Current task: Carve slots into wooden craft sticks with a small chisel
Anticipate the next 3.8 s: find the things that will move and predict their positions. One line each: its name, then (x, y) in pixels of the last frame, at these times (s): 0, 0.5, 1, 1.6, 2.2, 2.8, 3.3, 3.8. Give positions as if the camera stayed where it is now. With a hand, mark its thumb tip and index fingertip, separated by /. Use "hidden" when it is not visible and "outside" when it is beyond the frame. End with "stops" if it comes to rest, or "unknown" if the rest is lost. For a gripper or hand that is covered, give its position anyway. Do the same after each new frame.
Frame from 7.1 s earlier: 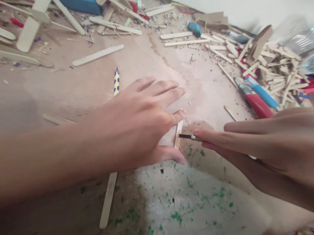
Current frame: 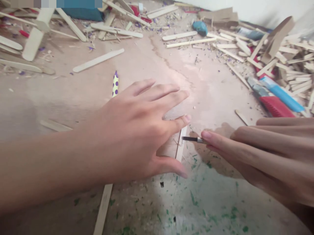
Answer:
small wooden-handled chisel: (198, 140) (198, 140) (196, 144) (200, 144) (199, 146) (197, 145) (199, 141) (206, 135)
wooden craft stick with carved slot: (182, 143) (182, 143) (181, 143) (182, 143) (182, 144) (182, 144) (182, 143) (187, 132)
left hand: (190, 171)/(185, 119) (194, 170)/(184, 118) (194, 168)/(184, 118) (191, 168)/(185, 119) (195, 169)/(185, 119) (196, 169)/(185, 120) (194, 164)/(185, 120) (175, 126)/(169, 133)
right hand: (229, 164)/(204, 139) (213, 148)/(201, 135) (210, 150)/(198, 138) (208, 149)/(197, 136) (210, 153)/(198, 139) (208, 152)/(196, 139) (216, 148)/(201, 136) (229, 143)/(210, 130)

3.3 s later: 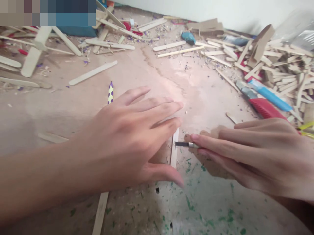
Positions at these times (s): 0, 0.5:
small wooden-handled chisel: (191, 145) (198, 139)
wooden craft stick with carved slot: (175, 148) (179, 137)
left hand: (186, 168)/(177, 125) (166, 132)/(163, 138)
right hand: (207, 151)/(193, 140) (219, 146)/(201, 134)

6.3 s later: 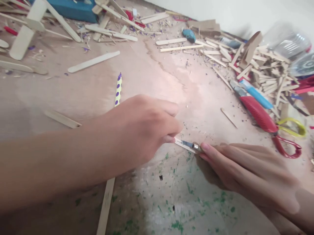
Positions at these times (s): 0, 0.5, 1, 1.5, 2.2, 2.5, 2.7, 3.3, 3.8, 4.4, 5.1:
small wooden-handled chisel: (196, 148) (197, 147) (196, 147) (195, 146) (212, 137) (207, 144) (205, 134) (207, 139) (204, 142) (202, 141) (205, 142)
wooden craft stick with carved slot: (179, 142) (179, 142) (179, 143) (178, 143) (182, 133) (187, 130) (178, 124) (182, 136) stops
left hand: (171, 125)/(158, 145) (169, 126)/(160, 143) (171, 128)/(160, 143) (174, 124)/(163, 143) (168, 133)/(161, 146) (176, 133)/(168, 148) (172, 130)/(159, 141) (166, 114)/(167, 129) (170, 128)/(154, 143) (167, 129)/(153, 143) (167, 131)/(152, 144)
right hand: (210, 159)/(199, 148) (230, 173)/(204, 152) unknown

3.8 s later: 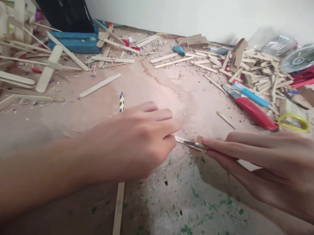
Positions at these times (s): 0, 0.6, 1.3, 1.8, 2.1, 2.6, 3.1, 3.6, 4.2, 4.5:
small wooden-handled chisel: (201, 146) (199, 146) (200, 147) (195, 145) (193, 145) (197, 149) (196, 148) (195, 145) (199, 140) (220, 109)
wooden craft stick with carved slot: (182, 141) (180, 142) (181, 142) (181, 142) (180, 141) (181, 143) (181, 142) (179, 141) (180, 140) (178, 136)
left hand: (168, 137)/(156, 151) (166, 138)/(155, 151) (167, 140)/(155, 152) (165, 140)/(160, 153) (163, 144)/(155, 155) (170, 145)/(154, 156) (166, 142)/(153, 156) (167, 139)/(155, 152) (164, 137)/(158, 148) (170, 130)/(163, 138)
right hand: (216, 150)/(202, 148) (218, 154)/(200, 152) (219, 151)/(210, 157) (215, 149)/(219, 166) (237, 166)/(226, 183) (217, 155)/(200, 146) (225, 160)/(204, 150) (216, 151)/(201, 143) (212, 143)/(198, 137) (225, 119)/(208, 102)

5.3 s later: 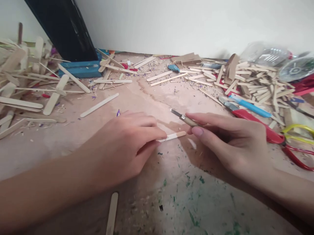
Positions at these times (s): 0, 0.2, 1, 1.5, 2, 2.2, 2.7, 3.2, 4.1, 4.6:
small wooden-handled chisel: (192, 123) (195, 118) (249, 114) (221, 113) (213, 112) (210, 112) (202, 110) (202, 113) (204, 109) (193, 129)
wooden craft stick with carved slot: (168, 138) (165, 139) (154, 124) (138, 129) (146, 113) (147, 114) (150, 115) (150, 115) (155, 144) (165, 143)
left hand: (159, 137)/(163, 145) (157, 136)/(158, 142) (159, 112)/(157, 116) (153, 104)/(158, 111) (143, 105)/(168, 117) (144, 107)/(168, 118) (148, 107)/(167, 117) (148, 106)/(164, 115) (154, 123)/(147, 124) (174, 154)/(156, 135)
right hand: (193, 126)/(183, 117) (196, 120)/(188, 110) (210, 119)/(200, 118) (188, 114)/(198, 108) unknown

